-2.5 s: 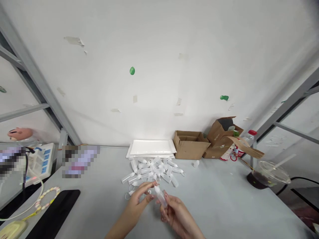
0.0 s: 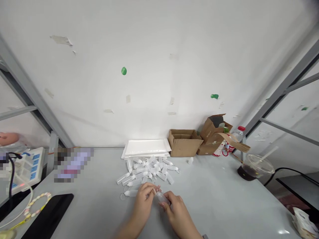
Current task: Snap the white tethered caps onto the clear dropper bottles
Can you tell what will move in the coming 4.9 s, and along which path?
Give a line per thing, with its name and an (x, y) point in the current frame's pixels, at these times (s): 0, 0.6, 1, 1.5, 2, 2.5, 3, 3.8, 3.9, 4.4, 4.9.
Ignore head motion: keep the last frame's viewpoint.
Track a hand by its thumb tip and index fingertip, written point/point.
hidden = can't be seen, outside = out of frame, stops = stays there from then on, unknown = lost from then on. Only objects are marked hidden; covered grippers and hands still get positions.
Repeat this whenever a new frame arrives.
clear dropper bottle: (162, 199) (197, 173) (194, 168) stops
clear dropper bottle: hidden hidden hidden (174, 168) (168, 176) (160, 186) (158, 187) (165, 215) (163, 187) (197, 224) (157, 190)
white bottle cap: hidden hidden hidden hidden (162, 179) (155, 188) (153, 188) (156, 191) (156, 191) (154, 189) (153, 188)
left hand: (156, 186)/(161, 190) (157, 188)/(159, 183) (153, 188)/(158, 179) (153, 191)/(156, 179) (148, 183)/(154, 187) (149, 187)/(148, 202) (145, 189)/(148, 199) (147, 186)/(150, 198) (148, 187)/(151, 201) (145, 184)/(150, 199) (151, 191)/(148, 199)
right hand: (164, 201)/(162, 202) (195, 172)/(195, 174) (192, 167)/(194, 167) (175, 171)/(171, 166) (167, 175)/(167, 175) (161, 181)/(163, 188) (160, 181)/(161, 188) (163, 221)/(164, 212) (167, 184)/(164, 185) (186, 194)/(173, 216) (157, 185)/(162, 199)

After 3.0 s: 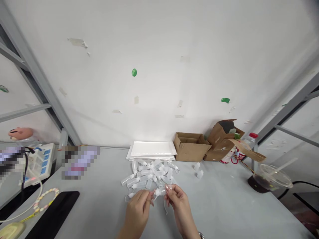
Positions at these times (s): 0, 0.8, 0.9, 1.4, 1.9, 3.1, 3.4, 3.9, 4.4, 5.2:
clear dropper bottle: (163, 192) (171, 223) (169, 193) (205, 237) (162, 195) (156, 198) (156, 198) (163, 194) (178, 193) (181, 212)
white bottle cap: (158, 193) (162, 196) (162, 197) (160, 194) (158, 192) (151, 189) (150, 187) (157, 190) hidden hidden
left hand: (150, 193)/(153, 203) (152, 190)/(154, 202) (153, 191)/(156, 206) (150, 187)/(155, 204) (156, 196)/(153, 204) (153, 189)/(156, 189) (152, 187)/(156, 187) (159, 189)/(161, 188) (157, 193)/(158, 185) (168, 223)/(166, 230)
right hand: (166, 186)/(167, 193) (169, 230)/(170, 220) (173, 190)/(170, 191) (193, 202)/(179, 224) (162, 189)/(167, 205) (158, 193)/(156, 203) (159, 191)/(154, 199) (159, 198)/(162, 196) (173, 195)/(176, 192) (183, 209)/(176, 212)

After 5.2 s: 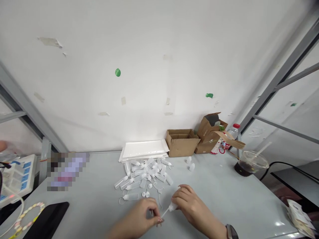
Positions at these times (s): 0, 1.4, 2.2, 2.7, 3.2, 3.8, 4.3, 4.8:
clear dropper bottle: (173, 205) (196, 172) stops
clear dropper bottle: (169, 179) (169, 180) (161, 192) (159, 197) (156, 200) (157, 195) (157, 198) (162, 190)
left hand: (163, 218)/(161, 225) (138, 192)/(136, 176) (148, 189)/(149, 203) (146, 185)/(146, 202) (151, 199)/(152, 198) (149, 190)/(151, 200) (149, 190)/(150, 203) (151, 180)/(150, 199)
right hand: (177, 202)/(170, 206) (171, 182)/(171, 180) (165, 192)/(162, 192) (161, 200)/(162, 200) (159, 196)/(160, 206) (159, 194)/(156, 197) (160, 199)/(155, 194) (174, 190)/(165, 190)

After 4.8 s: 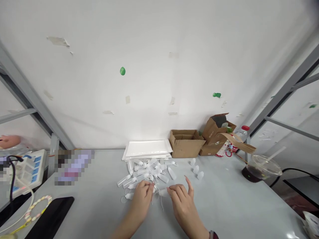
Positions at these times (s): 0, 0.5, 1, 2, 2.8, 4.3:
clear dropper bottle: (164, 192) (167, 191) (172, 207) (206, 182) stops
clear dropper bottle: (172, 173) (172, 173) (172, 173) (172, 173) (176, 180) (158, 202)
white bottle cap: hidden hidden hidden hidden (172, 177) (153, 197)
left hand: (153, 181)/(152, 199) (159, 192)/(159, 193) (158, 205)/(160, 216) (144, 188)/(144, 172) (144, 189)/(148, 183) (151, 195)/(155, 200)
right hand: (177, 193)/(167, 192) (174, 194)/(168, 191) (182, 203)/(175, 206) (202, 182)/(205, 189) (180, 183)/(180, 185) (162, 197)/(158, 207)

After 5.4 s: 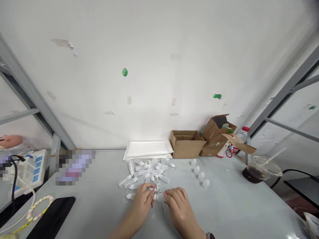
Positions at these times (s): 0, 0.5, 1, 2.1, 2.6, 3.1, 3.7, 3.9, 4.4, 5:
clear dropper bottle: (160, 197) (171, 186) (168, 189) (180, 166) (183, 165) stops
clear dropper bottle: (164, 179) (164, 179) (164, 179) (164, 179) (164, 179) (168, 178) (164, 196) (167, 195) (163, 200) (162, 195)
white bottle cap: hidden hidden hidden hidden hidden (164, 176) (157, 193) (161, 191) (157, 196) (154, 193)
left hand: (154, 188)/(154, 207) (154, 185)/(156, 201) (162, 198)/(162, 188) (153, 195)/(153, 201) (152, 193)/(152, 196) (148, 190)/(151, 183) (152, 188)/(151, 206) (145, 185)/(147, 202) (156, 195)/(159, 196) (153, 190)/(156, 196)
right hand: (170, 198)/(162, 195) (179, 189)/(171, 185) (179, 191)/(169, 186) (178, 167)/(179, 167) (183, 167)/(186, 164) (172, 182)/(169, 180) (166, 197)/(166, 201) (169, 194)/(169, 199) (166, 193)/(167, 208) (164, 199)/(161, 193)

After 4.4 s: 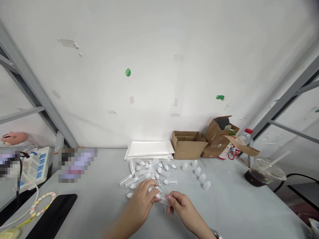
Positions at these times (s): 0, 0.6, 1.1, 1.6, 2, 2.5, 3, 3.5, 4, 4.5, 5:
clear dropper bottle: (163, 200) (162, 196) (163, 194) (171, 182) (168, 197) (190, 186) (192, 179) (189, 175) stops
clear dropper bottle: (171, 182) (171, 182) (171, 182) (171, 182) (171, 182) (171, 182) (171, 182) (171, 182) (167, 189) (163, 196) (162, 205)
white bottle cap: (166, 182) (166, 182) (166, 182) (166, 182) (166, 182) (166, 182) (166, 182) (166, 182) (162, 187) (157, 194) (156, 194)
left hand: (156, 196)/(160, 197) (154, 190)/(156, 196) (156, 185)/(157, 201) (159, 188)/(153, 178) (159, 202)/(159, 209) (151, 197)/(153, 205) (153, 193)/(154, 176) (149, 190)/(149, 172) (150, 188)/(154, 186) (149, 189)/(148, 204) (157, 195)/(160, 191)
right hand: (166, 194)/(168, 209) (165, 199)/(162, 194) (174, 194)/(163, 192) (177, 184)/(171, 180) (177, 195)/(168, 195) (192, 188)/(191, 183) (190, 179)/(191, 180) (184, 179)/(184, 172) (173, 192)/(170, 187) (169, 200)/(165, 196) (166, 196)/(158, 211)

